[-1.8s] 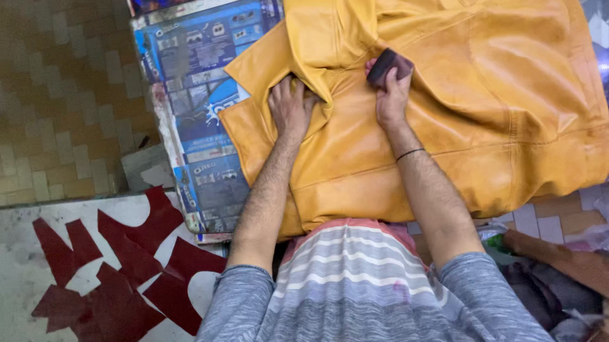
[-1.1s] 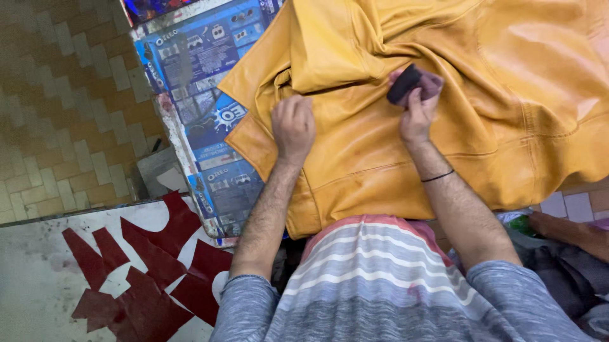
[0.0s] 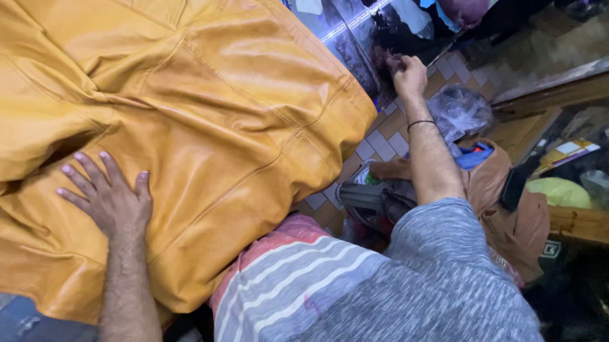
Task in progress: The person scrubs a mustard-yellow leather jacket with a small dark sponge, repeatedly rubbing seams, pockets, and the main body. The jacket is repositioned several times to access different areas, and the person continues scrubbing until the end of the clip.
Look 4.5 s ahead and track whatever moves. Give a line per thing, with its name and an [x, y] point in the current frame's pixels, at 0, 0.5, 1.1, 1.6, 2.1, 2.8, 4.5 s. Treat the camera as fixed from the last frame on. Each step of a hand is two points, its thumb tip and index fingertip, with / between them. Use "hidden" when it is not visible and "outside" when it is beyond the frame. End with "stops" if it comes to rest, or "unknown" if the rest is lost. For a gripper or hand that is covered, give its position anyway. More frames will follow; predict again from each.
small dark sponge: [395, 64] [417, 60] [397, 59] [399, 53] [357, 60] [130, 189] [107, 232]
left hand: [144, 175]/[102, 155] [169, 179]/[130, 159] [165, 183]/[134, 161] [166, 197]/[127, 182] [186, 225]/[155, 211] [104, 259]/[64, 237] unknown
right hand: [404, 60]/[406, 56] [424, 60]/[409, 55] [412, 59]/[398, 54] [396, 48]/[395, 45] [348, 54]/[350, 44] [137, 189]/[130, 174] [109, 226]/[110, 223]

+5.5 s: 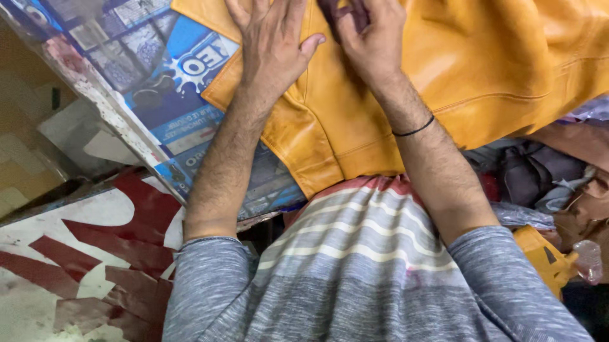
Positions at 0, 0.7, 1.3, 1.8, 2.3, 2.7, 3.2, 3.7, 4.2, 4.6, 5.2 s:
mustard-yellow leather jacket: [409, 71] [422, 84] [426, 74] [431, 69] [434, 91] [442, 77] [447, 64] [479, 25] [475, 10] [482, 3] outside
small dark sponge: [346, 13] [348, 77] [355, 65] [444, 9] [385, 41] [460, 36] [372, 41] [370, 70] [356, 58] [381, 6] [377, 44]
left hand: [321, 38]/outside [305, 12]/outside [314, 9]/outside [336, 22]/[321, 13] [315, 27]/outside [331, 55]/[358, 34] [340, 51]/[348, 1] [331, 68]/[323, 18] [317, 65]/[302, 18] [333, 110]/[295, 104] [327, 100]/[296, 84]
right hand: [360, 1]/[369, 2] [377, 60]/[378, 43] [381, 58]/[374, 40] [432, 34]/[428, 21] [388, 62]/[377, 53] [434, 63]/[432, 41] [389, 49]/[378, 35] [386, 58]/[375, 44] [370, 50]/[354, 43] [391, 20]/[378, 5] [391, 44]/[381, 30]

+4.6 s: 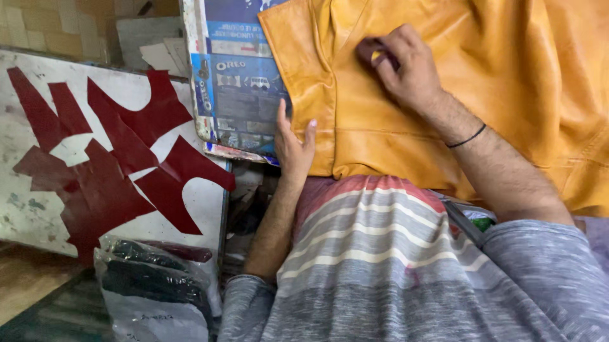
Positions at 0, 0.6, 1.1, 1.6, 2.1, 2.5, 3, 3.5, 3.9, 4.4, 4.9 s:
mustard-yellow leather jacket: [452, 90] [449, 90] [455, 81] [461, 72] [464, 70] [464, 75] [462, 79] [466, 94] [464, 99] [463, 95] [479, 99]
small dark sponge: [373, 51] [363, 81] [437, 81] [367, 109] [368, 85] [389, 99] [409, 105] [394, 107] [363, 113] [425, 96] [420, 48]
left hand: [311, 122]/[282, 101] [309, 112]/[290, 88] [319, 111]/[294, 88] [359, 132]/[327, 102] [361, 136]/[327, 107] [357, 177]/[357, 156] [362, 149]/[358, 144] [385, 11]/[379, 3] [407, 6]/[402, 1] [409, 2]/outside [410, 3]/outside
right hand: [378, 65]/[370, 50] [373, 85]/[369, 72] [440, 81]/[439, 71] [384, 104]/[382, 96] [374, 96]/[364, 84] [398, 103]/[386, 86] [420, 112]/[410, 98] [402, 121]/[402, 100] [377, 121]/[371, 105] [423, 110]/[426, 91] [422, 65]/[428, 45]

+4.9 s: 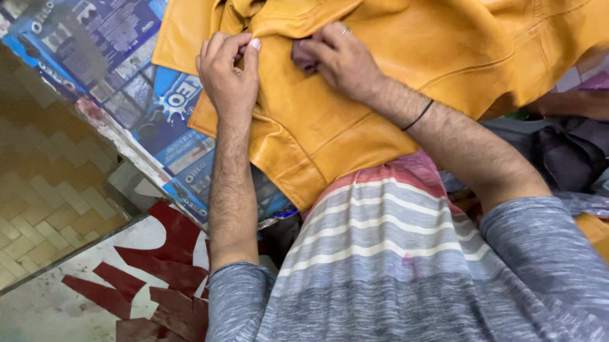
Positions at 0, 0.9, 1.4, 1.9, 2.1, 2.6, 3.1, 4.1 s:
mustard-yellow leather jacket: [381, 66] [416, 18] outside outside outside outside outside outside
small dark sponge: [304, 54] [433, 29] outside outside outside outside outside hidden
left hand: [258, 40]/[250, 39] [348, 100]/[330, 69] [315, 99]/[302, 86] [310, 90]/[298, 84] [315, 91]/[297, 83] [324, 84]/[310, 78] [342, 90]/[327, 88] [364, 140]/[335, 150]
right hand: [320, 63]/[307, 48] [434, 50]/[429, 30] outside outside outside outside outside outside

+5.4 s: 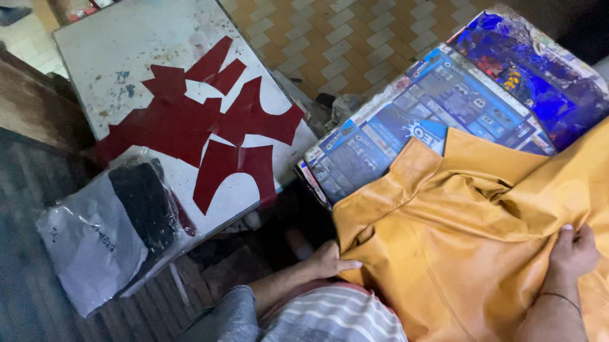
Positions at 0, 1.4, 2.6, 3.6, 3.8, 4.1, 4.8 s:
mustard-yellow leather jacket: [476, 242] [470, 88] [427, 48] [411, 69] [430, 84] [441, 104] [443, 146]
right hand: [567, 225]/[572, 229] [464, 196]/[474, 201] [586, 280]/[607, 281] [487, 186]/[466, 170] [488, 170]/[473, 158] [487, 163]/[481, 159] [595, 238]/outside

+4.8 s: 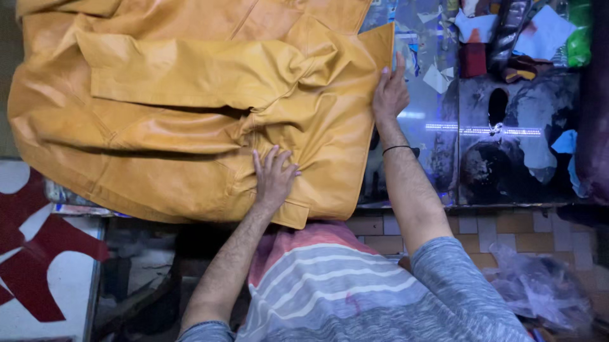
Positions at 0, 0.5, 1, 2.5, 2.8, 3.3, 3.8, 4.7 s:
mustard-yellow leather jacket: [200, 109] [212, 126] [232, 102] [233, 68] [222, 60] [235, 77] [241, 99] [232, 71]
left hand: [304, 177]/[298, 164] [327, 183]/[319, 178] [342, 94]/[333, 78] [288, 27]/[272, 6] outside [318, 88]/[307, 67] [279, 125]/[265, 126] [308, 28]/outside
right hand: [383, 68]/[400, 52] [382, 74]/[397, 50] outside [323, 2]/outside [297, 45]/[290, 15] [297, 57]/[290, 16] [283, 66]/[282, 26] [288, 100]/[292, 67]

